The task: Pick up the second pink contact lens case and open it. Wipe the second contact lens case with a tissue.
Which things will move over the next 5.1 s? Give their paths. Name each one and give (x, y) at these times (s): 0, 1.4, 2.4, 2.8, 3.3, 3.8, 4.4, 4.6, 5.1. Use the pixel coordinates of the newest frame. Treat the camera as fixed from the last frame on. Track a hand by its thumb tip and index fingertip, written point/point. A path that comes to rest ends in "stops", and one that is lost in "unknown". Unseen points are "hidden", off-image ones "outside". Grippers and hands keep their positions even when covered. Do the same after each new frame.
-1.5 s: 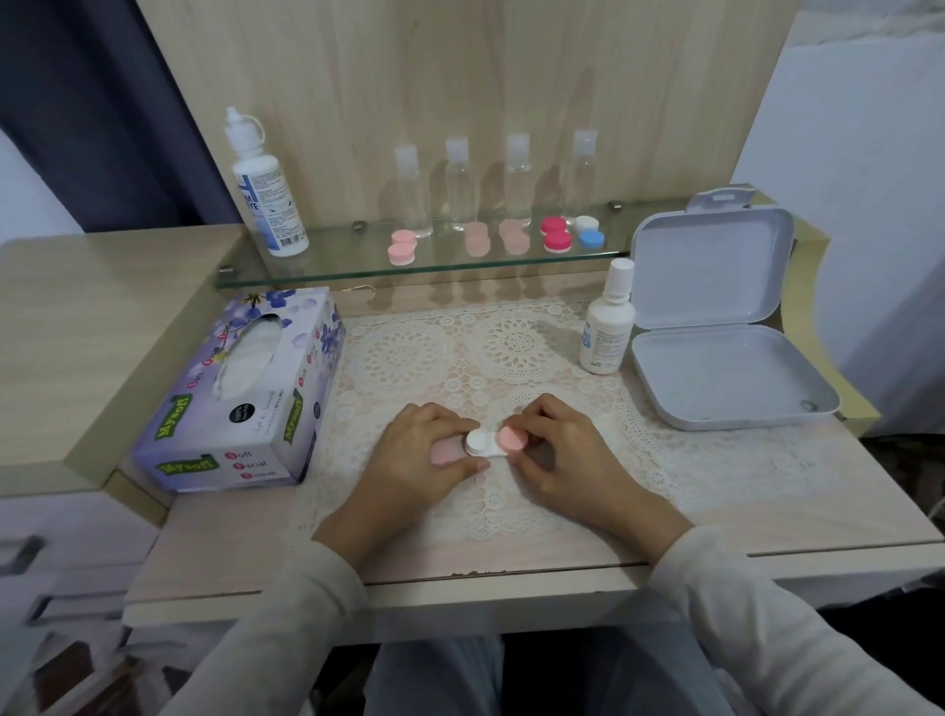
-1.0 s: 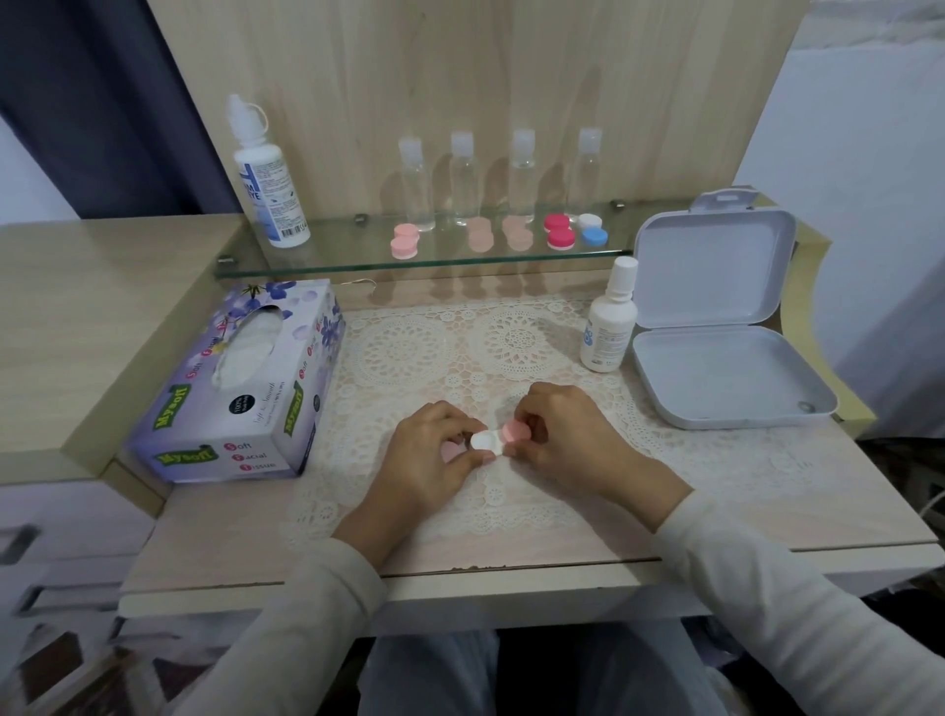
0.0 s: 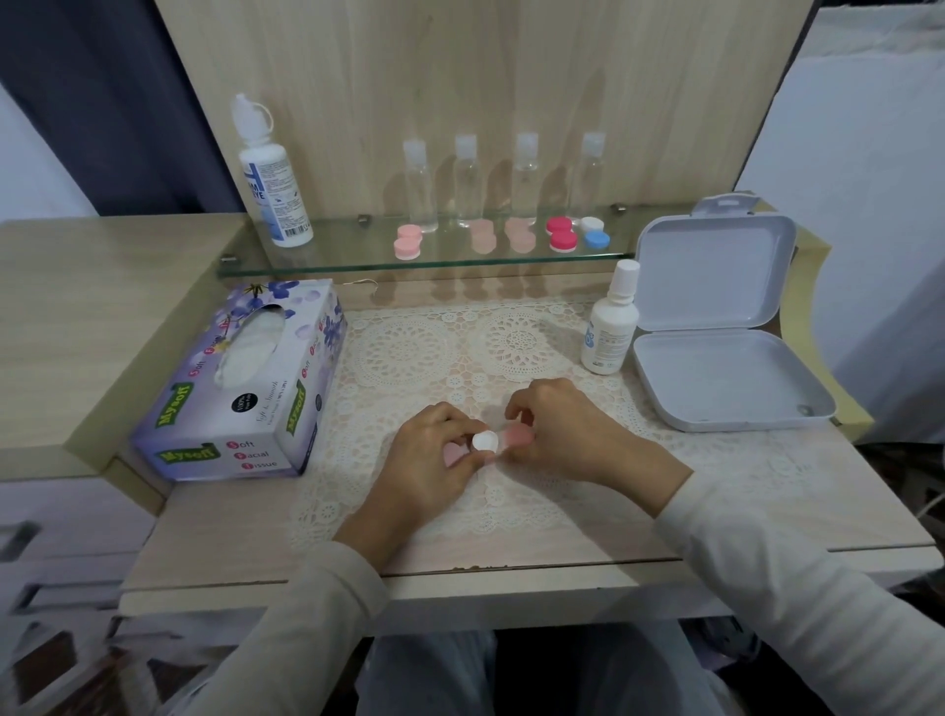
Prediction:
white contact lens case base: (499, 440) (502, 440) (706, 363) (737, 346) (731, 346) (730, 348) (594, 379) (540, 396) (496, 435)
pink lens case cap: (517, 435) (549, 445) stops
left hand: (495, 450)/(493, 427) (495, 449)/(492, 423) (591, 455)/(578, 427) (589, 454)/(581, 429) (582, 454)/(580, 425) (578, 448)/(580, 422) (513, 410)/(513, 385) (453, 406)/(455, 384) (425, 443)/(413, 418)
right hand: (501, 441)/(511, 421) (510, 446)/(510, 420) (716, 370)/(731, 356) (748, 353)/(742, 337) (747, 362)/(731, 340) (744, 367)/(738, 344) (606, 389)/(611, 373) (551, 407)/(556, 390) (508, 440)/(508, 422)

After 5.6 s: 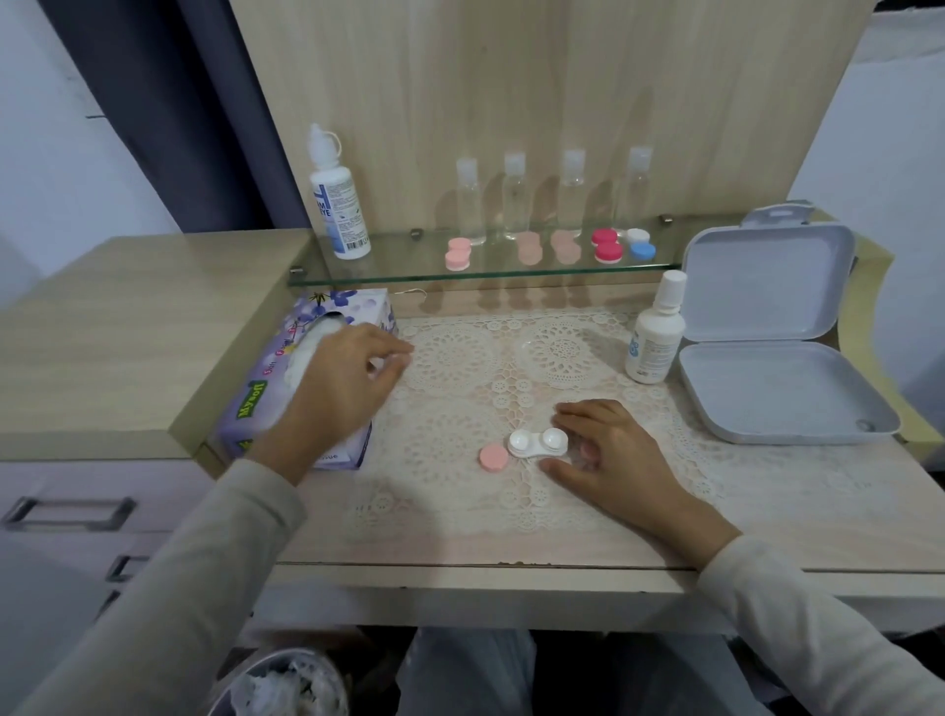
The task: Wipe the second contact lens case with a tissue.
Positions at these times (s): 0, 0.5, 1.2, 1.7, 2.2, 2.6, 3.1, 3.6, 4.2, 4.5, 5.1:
white tissue: hidden hidden (320, 345) (375, 330) (521, 423) (524, 426) (520, 434) (523, 434) (517, 449) (533, 452) (534, 449)
left hand: (401, 343)/(407, 338) (309, 349)/(322, 339) (302, 309)/(305, 309) (388, 293)/(393, 288) (521, 403)/(524, 381) (519, 399)/(514, 386) (516, 404)/(497, 392) (528, 437)/(526, 432) (514, 429)/(518, 429) (530, 432)/(528, 433) (529, 447)/(522, 449)
right hand: (538, 463)/(550, 419) (538, 463)/(550, 418) (537, 463)/(550, 418) (559, 428)/(560, 402) (521, 425)/(519, 406) (542, 422)/(548, 405) (536, 424)/(547, 424) (538, 426)/(532, 416) (550, 446)/(544, 433) (550, 454)/(545, 442) (555, 458)/(550, 440)

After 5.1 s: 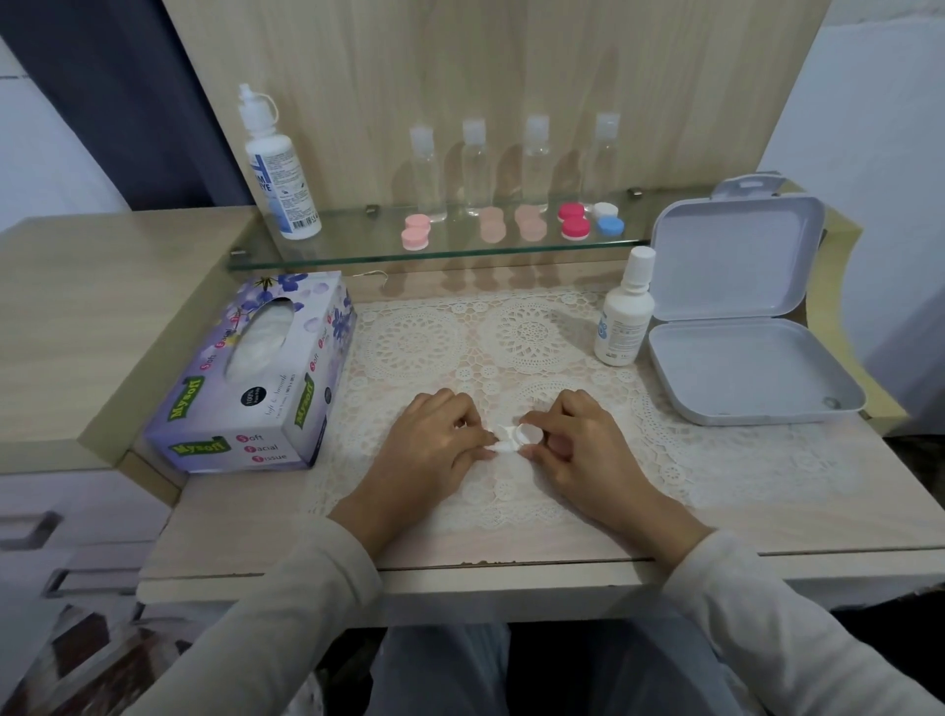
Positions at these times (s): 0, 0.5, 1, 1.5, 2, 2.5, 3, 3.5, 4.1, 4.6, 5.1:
white tissue: (499, 440) (498, 437) (499, 438) (497, 439) (495, 439) (484, 420) (558, 449) (533, 423) (525, 431) stops
left hand: (493, 438)/(487, 440) (494, 437)/(486, 438) (485, 433)/(489, 427) (490, 441)/(486, 439) (488, 444)/(486, 439) (481, 420)/(482, 407) (513, 448)/(499, 416) (510, 453)/(505, 426) (509, 454)/(501, 436) stops
right hand: (522, 448)/(517, 429) (520, 448)/(514, 427) (517, 449)/(513, 426) (521, 452)/(515, 428) (520, 453)/(514, 427) (523, 427)/(522, 396) (555, 439)/(567, 444) (544, 432)/(543, 431) (531, 452)/(523, 442) stops

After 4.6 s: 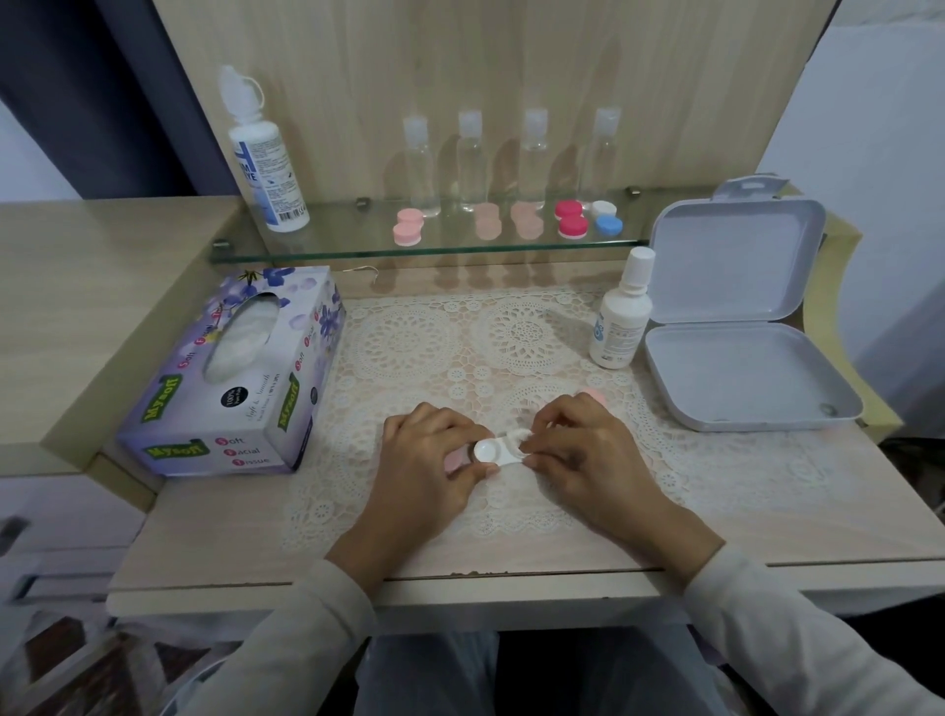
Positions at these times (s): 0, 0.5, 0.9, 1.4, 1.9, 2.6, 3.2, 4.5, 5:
white contact lens case base: (501, 450) (499, 450) (500, 440) (505, 414) (512, 410) (527, 430) (520, 444) (504, 437) (508, 421)
white tissue: (520, 438) (520, 442) (557, 423) (518, 443) (524, 441) (499, 464) (499, 467) (491, 477) (502, 457)
left hand: (501, 459)/(495, 438) (501, 459)/(496, 441) (501, 454)/(492, 435) (497, 410)/(499, 402) (524, 429)/(501, 411) (500, 437)/(497, 426) (507, 431)/(510, 426) (502, 443)/(491, 425) (499, 413)/(501, 397)
right hand: (524, 457)/(520, 448) (526, 457)/(520, 447) (549, 426)/(546, 415) (533, 446)/(531, 439) (525, 426)/(530, 416) (540, 432)/(543, 417) (532, 443)/(530, 433) (519, 433)/(517, 425) (501, 454)/(522, 414)

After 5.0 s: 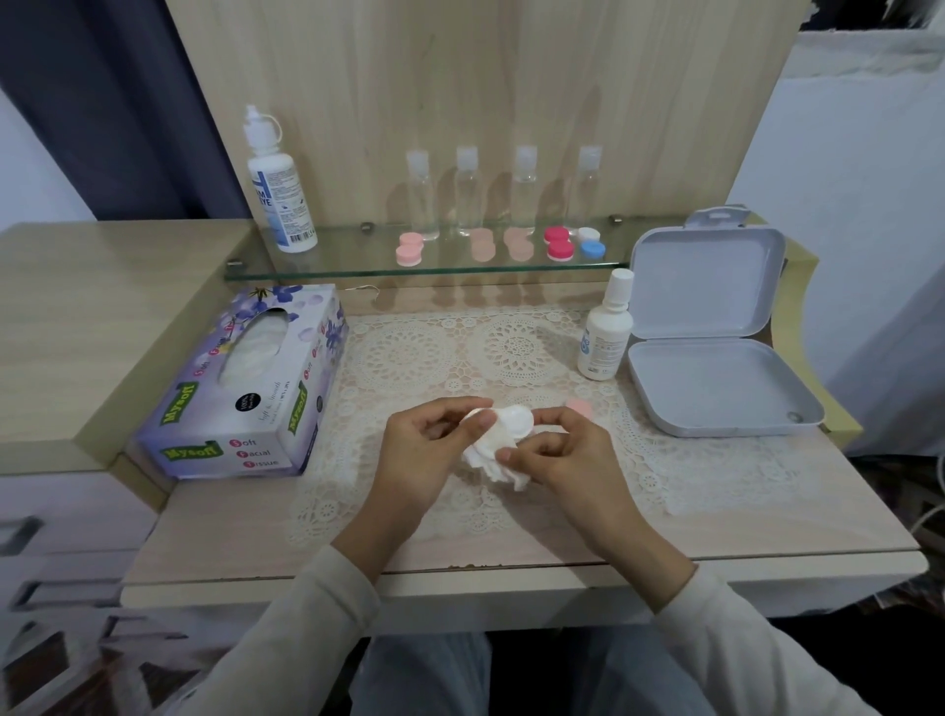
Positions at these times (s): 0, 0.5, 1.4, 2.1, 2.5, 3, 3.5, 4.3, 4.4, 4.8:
white contact lens case base: (502, 424) (497, 429) (493, 426) (497, 437) (497, 439) stops
white tissue: (496, 458) (514, 439) (526, 443) (523, 453) (525, 446) (524, 449) (519, 461) (564, 445) (568, 451) (542, 464)
left hand: (494, 416)/(496, 402) (480, 428)/(500, 413) (483, 423)/(490, 400) (488, 434)/(496, 411) (492, 438)/(501, 414) (493, 437)/(504, 418) (491, 439)/(501, 422) (501, 438)/(501, 410) (504, 441)/(505, 414) (487, 439)/(482, 411)
right hand: (496, 456)/(515, 419) (511, 443)/(510, 425) (520, 428)/(533, 431) (508, 443)/(512, 419) (515, 426)/(519, 430) (512, 429)/(523, 432) (508, 439)/(519, 435) (563, 414)/(556, 432) (562, 416)/(556, 434) (546, 454)/(529, 435)

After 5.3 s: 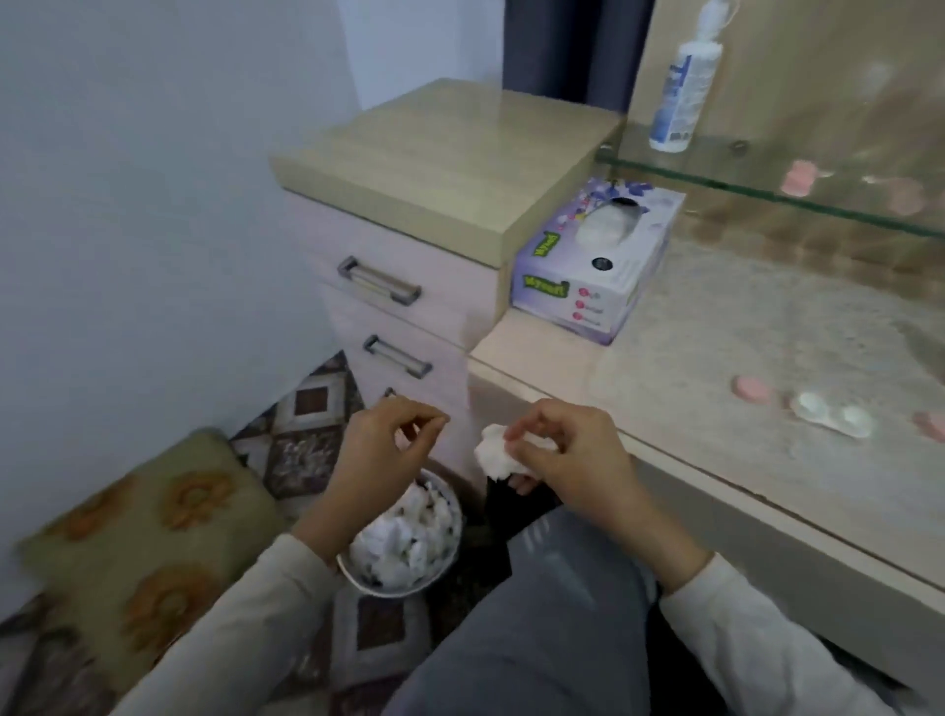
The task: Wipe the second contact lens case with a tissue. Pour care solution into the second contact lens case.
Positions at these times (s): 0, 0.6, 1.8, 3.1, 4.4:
white tissue: (503, 452) (424, 485) hidden hidden hidden
left hand: (454, 417)/(453, 418) (329, 504)/(331, 504) (699, 389)/(685, 387) (787, 411)/(768, 361) (914, 303)/(909, 289)
right hand: (520, 439)/(521, 441) (415, 490)/(421, 485) (758, 410)/(744, 385) outside (915, 389)/outside

